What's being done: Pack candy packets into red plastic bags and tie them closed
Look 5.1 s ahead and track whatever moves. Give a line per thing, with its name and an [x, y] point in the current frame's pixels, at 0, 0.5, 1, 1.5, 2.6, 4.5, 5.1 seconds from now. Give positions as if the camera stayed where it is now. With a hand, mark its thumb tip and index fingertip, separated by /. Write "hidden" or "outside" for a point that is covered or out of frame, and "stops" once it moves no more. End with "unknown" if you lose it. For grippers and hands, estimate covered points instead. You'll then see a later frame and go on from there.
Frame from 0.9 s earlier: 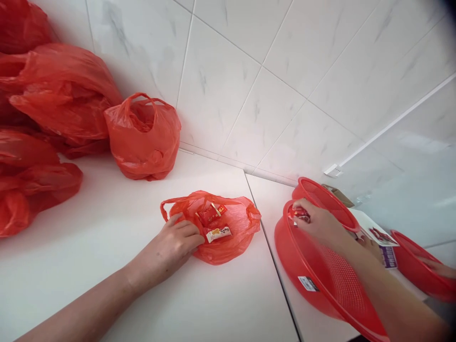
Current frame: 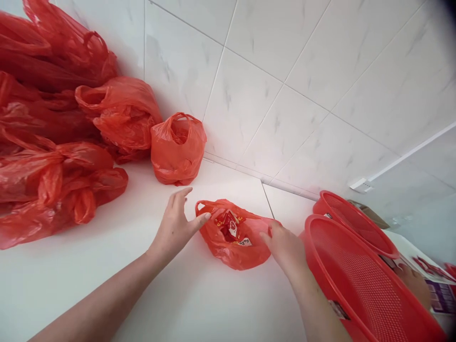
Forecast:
red plastic bag: [234, 236] [237, 229] [238, 212] [248, 238] [243, 233] [122, 292] outside
handful of red and white candy packets: [236, 232] [234, 220] hidden hidden hidden hidden hidden
left hand: [206, 213]/[193, 190] [197, 201]/[194, 209] [223, 151]/[219, 144] [252, 192]/[258, 184] [243, 194]/[234, 201] [128, 251]/[160, 240] outside
right hand: [266, 233]/[270, 232] [286, 215]/[293, 203] [306, 181]/[303, 183] [253, 195]/[249, 213] [251, 207]/[249, 201] unknown

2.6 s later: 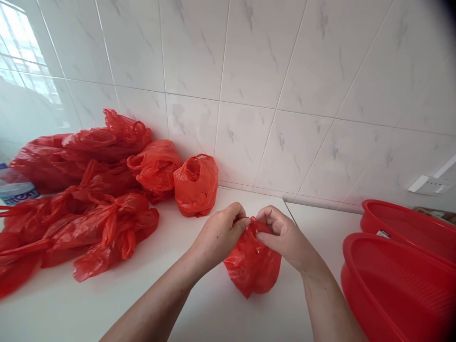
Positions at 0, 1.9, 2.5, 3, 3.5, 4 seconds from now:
red plastic bag: [252, 261] [150, 320] [45, 292] [70, 269] hidden hidden
left hand: [246, 220]/[240, 228] [154, 280]/[179, 271] [52, 284]/[36, 252] [82, 261]/[72, 233] [175, 150]/[176, 142] [191, 166]/[190, 163]

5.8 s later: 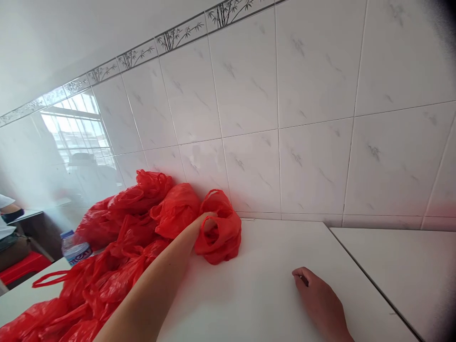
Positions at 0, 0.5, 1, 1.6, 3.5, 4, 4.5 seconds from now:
red plastic bag: hidden hidden hidden [235, 199] [259, 310] outside outside
right hand: [298, 277]/[295, 283] [300, 278]/[295, 283] [301, 278]/[296, 282] [301, 272]/[299, 285] [323, 339]/[311, 327] unknown

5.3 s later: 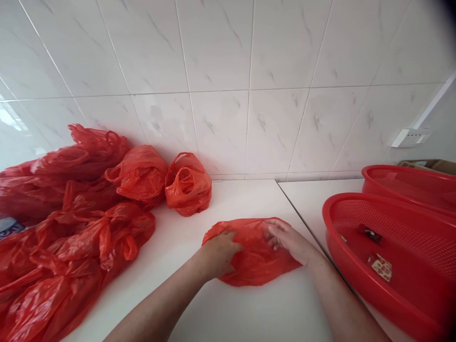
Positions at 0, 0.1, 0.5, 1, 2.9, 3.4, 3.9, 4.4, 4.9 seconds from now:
red plastic bag: [251, 252] [249, 250] [248, 248] [244, 241] [244, 244] [243, 243] [246, 244] [245, 248] [244, 247]
white patterned and red candy packets: [381, 267] [381, 267] [381, 267] [381, 267] hidden hidden [338, 203] [244, 250] [244, 250]
left hand: [234, 266]/[246, 254] [226, 264]/[242, 253] [230, 240]/[242, 235] [216, 228]/[216, 218] stops
right hand: [269, 224]/[265, 225] [273, 221]/[270, 226] [276, 216]/[269, 217] [282, 214]/[276, 213] unknown

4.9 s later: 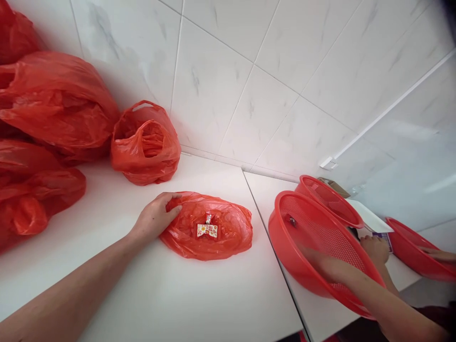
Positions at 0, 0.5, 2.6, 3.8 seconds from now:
dark and red candy packets: [291, 220] [294, 220] [298, 208] [188, 216]
left hand: [181, 205]/[181, 196] [181, 205]/[181, 197] [179, 208]/[181, 198] [164, 209]/[177, 186]

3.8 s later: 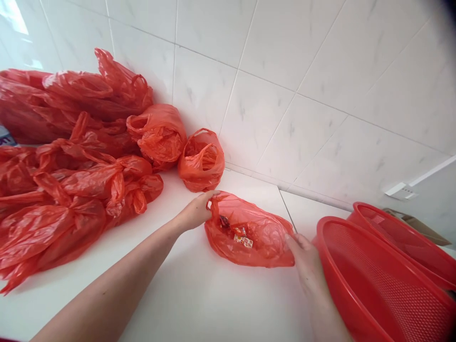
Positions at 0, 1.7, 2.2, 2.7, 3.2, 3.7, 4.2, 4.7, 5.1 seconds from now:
red plastic bag: [248, 234] [262, 215] [251, 234] [255, 225] [253, 233] [247, 237] [245, 244] [246, 255] [253, 258]
left hand: [213, 212]/[224, 195] [238, 228]/[229, 186] [242, 230]/[239, 229] [241, 224]/[238, 207] [235, 214]/[237, 213] [232, 212]/[237, 212] [235, 215]/[235, 217] [251, 236]/[246, 233] [257, 248]/[249, 214]
right hand: [286, 234]/[285, 241] [308, 210]/[313, 198] unknown

